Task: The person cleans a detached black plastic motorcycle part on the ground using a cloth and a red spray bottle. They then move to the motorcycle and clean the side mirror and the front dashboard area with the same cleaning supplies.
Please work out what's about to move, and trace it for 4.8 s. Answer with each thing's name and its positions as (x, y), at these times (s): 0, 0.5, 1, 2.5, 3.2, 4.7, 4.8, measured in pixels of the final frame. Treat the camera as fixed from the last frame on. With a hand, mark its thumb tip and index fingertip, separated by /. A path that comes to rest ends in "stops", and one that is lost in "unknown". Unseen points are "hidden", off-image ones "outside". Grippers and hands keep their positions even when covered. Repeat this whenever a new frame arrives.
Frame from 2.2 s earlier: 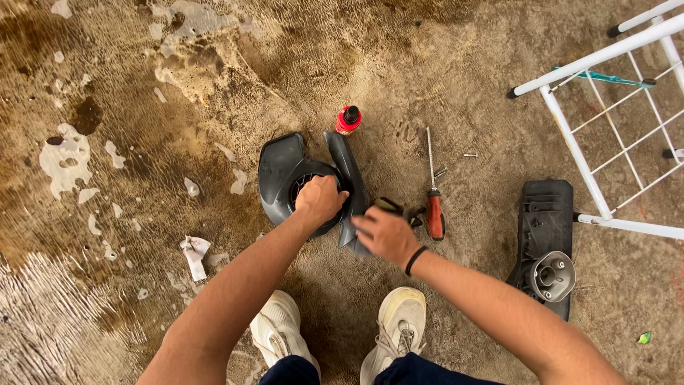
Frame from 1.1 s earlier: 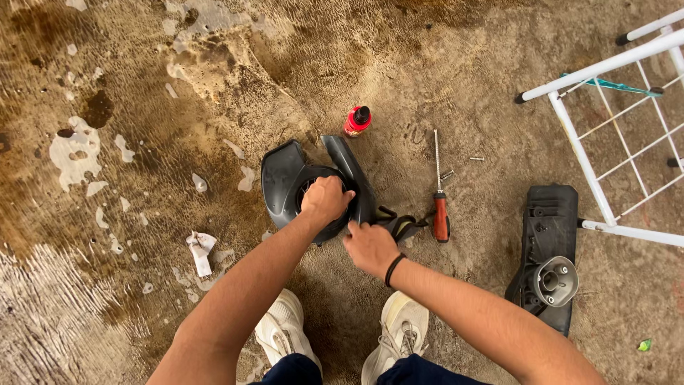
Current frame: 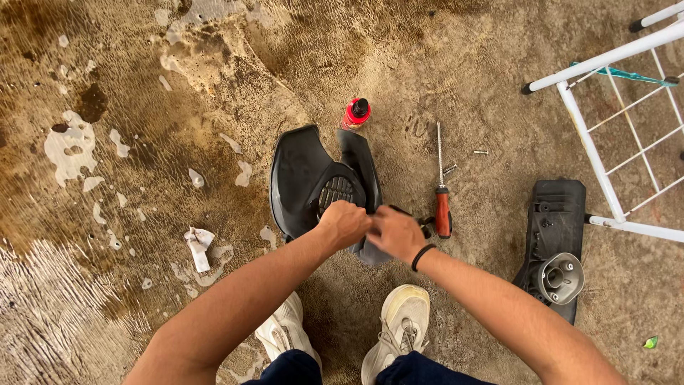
black plastic fan cover: (321, 184) (326, 181) (325, 180) (319, 178) (313, 186) (323, 198) (325, 198)
dark gray cloth: (382, 242) (376, 240) (366, 245) (370, 247) (367, 244) (392, 222) (392, 222)
left hand: (359, 225)/(350, 230) (358, 223)/(353, 224) (356, 227)/(352, 223) (351, 219)/(347, 215) (354, 219)/(353, 214) (345, 172)/(341, 139) (346, 171)/(339, 134)
right hand: (365, 235)/(369, 226) (367, 228)/(372, 216) (360, 225)/(372, 213) (351, 231)/(360, 223) (356, 224)/(369, 209) (394, 204)/(401, 186) (395, 204)/(401, 187)

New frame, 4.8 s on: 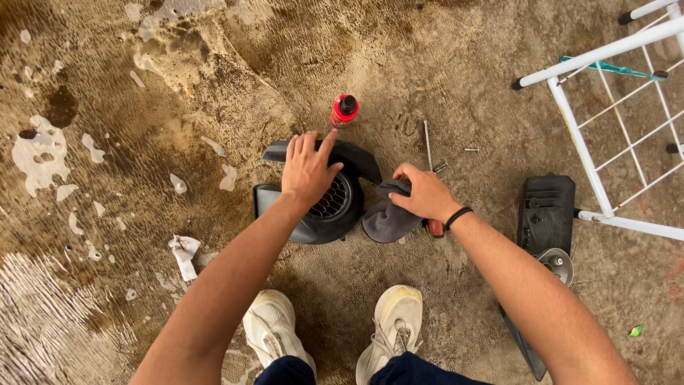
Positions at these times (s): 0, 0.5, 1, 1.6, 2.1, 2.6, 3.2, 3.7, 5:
black plastic fan cover: (321, 194) (319, 196) (321, 207) (335, 221) (332, 214) (338, 214) (334, 210) (337, 206) (332, 212)
dark gray cloth: (390, 215) (391, 213) (396, 217) (396, 216) (413, 217) (412, 186) (415, 189) (409, 187) (414, 212)
left hand: (342, 165)/(333, 126) (334, 179)/(332, 168) (335, 183)/(333, 172) (358, 194)/(362, 183) (346, 182)/(352, 172) (352, 180)/(357, 172) (344, 179)/(352, 170) (340, 172)/(351, 163) (339, 178)/(347, 171)
right hand: (393, 196)/(397, 179) (393, 193)/(399, 175) (400, 199)/(398, 180) (385, 198)/(381, 182) (398, 213)/(395, 200) (390, 193)/(379, 184) (414, 207)/(417, 207) (397, 185)/(397, 165) (412, 194)/(409, 185)

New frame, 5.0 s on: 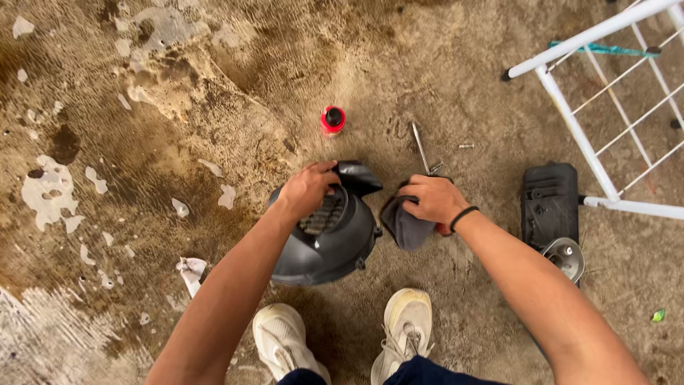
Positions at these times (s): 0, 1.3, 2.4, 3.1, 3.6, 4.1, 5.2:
black plastic fan cover: (325, 222) (334, 218) (338, 220) (341, 216) (345, 216) stops
dark gray cloth: (408, 219) (365, 209) (387, 202) (403, 236) (424, 233) (398, 239) (384, 207)
left hand: (330, 189)/(338, 182) (332, 200)/(321, 170) (328, 177)/(328, 164) (356, 198)/(360, 188) (336, 197)/(326, 188) (332, 182)/(331, 168) (327, 199)/(334, 188)
right hand: (405, 201)/(402, 192) (359, 171)/(363, 159) (345, 212)/(343, 206) (383, 216)/(382, 203) (403, 213)/(404, 202) (380, 212)/(382, 204) (346, 215)/(340, 199)

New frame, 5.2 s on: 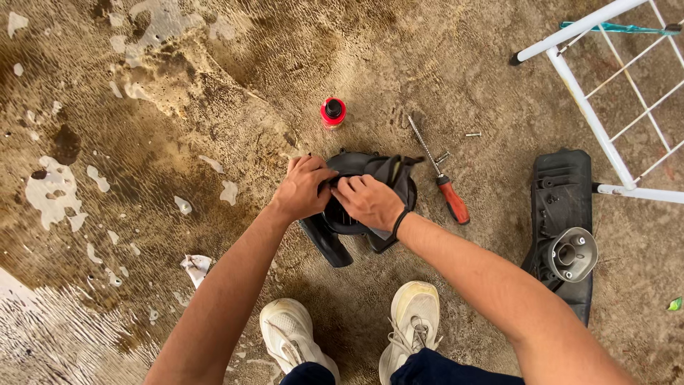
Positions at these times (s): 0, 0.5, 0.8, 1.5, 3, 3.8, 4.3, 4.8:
dark gray cloth: (386, 192) (378, 209) (385, 213) (378, 218) (385, 232) (392, 221) (398, 220) (406, 213)
right hand: (347, 203)/(340, 187) (352, 198)/(349, 186) (357, 195)/(359, 186) (366, 193)/(357, 183) (383, 223)/(372, 206) (378, 211)/(375, 189) (382, 200)/(372, 189) (389, 190)/(390, 190)

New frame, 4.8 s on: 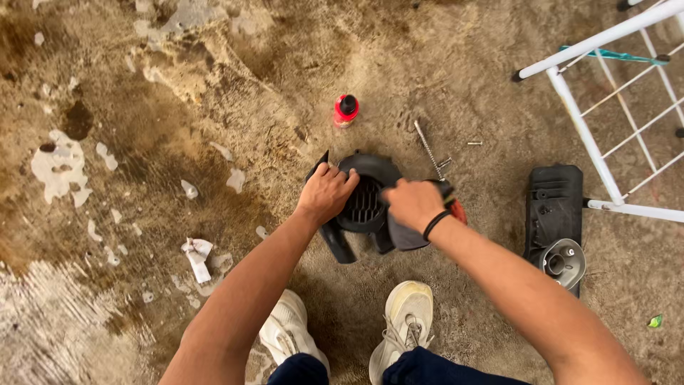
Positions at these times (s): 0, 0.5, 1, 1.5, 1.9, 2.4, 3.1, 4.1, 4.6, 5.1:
dark gray cloth: (411, 224) (401, 225) (406, 220) (395, 221) (413, 238) (393, 236) (385, 234) (379, 234) (384, 232) (375, 230)
left hand: (343, 188)/(350, 171) (332, 185)/(331, 176) (335, 181)/(340, 159) (339, 181)/(344, 160) (337, 179)/(345, 158) (340, 178)/(346, 156) (339, 179)/(346, 158) (340, 174)/(345, 156) (339, 177)/(344, 156) (341, 178)/(341, 160)
right hand: (398, 200)/(398, 200) (402, 207)/(391, 193) (384, 222)/(380, 199) (366, 220)/(364, 186) (392, 226)/(376, 220) (375, 221)/(374, 212) (367, 210)/(370, 197) (373, 217)/(367, 202) (370, 212)/(368, 207) (365, 208)/(374, 198)

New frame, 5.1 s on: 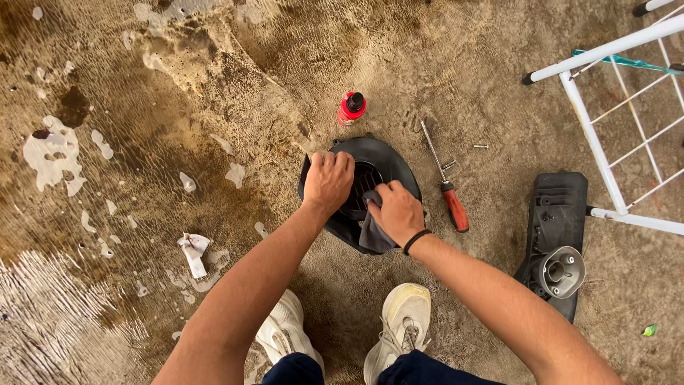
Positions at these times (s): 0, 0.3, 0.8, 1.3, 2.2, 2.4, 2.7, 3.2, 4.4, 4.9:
dark gray cloth: (378, 227) (381, 232) (390, 222) (385, 224) (383, 224) (382, 222) (403, 227) (381, 221) (394, 221) (383, 223)
left hand: (344, 173)/(343, 155) (346, 170)/(345, 154) (359, 179)/(365, 155) (362, 182)/(370, 158) (356, 179)/(363, 154) (357, 178)/(363, 152) (355, 181)/(362, 156) (356, 179)/(365, 155) (352, 182)/(366, 160) (351, 183)/(368, 163)
right hand: (369, 204)/(378, 194) (365, 213)/(369, 201) (383, 201)/(381, 192) (375, 203)/(389, 191) (372, 204)/(372, 196) (373, 201)/(373, 191) (385, 203)/(382, 193) (373, 199)/(377, 187) (378, 196)/(377, 183) (370, 198)/(372, 189)

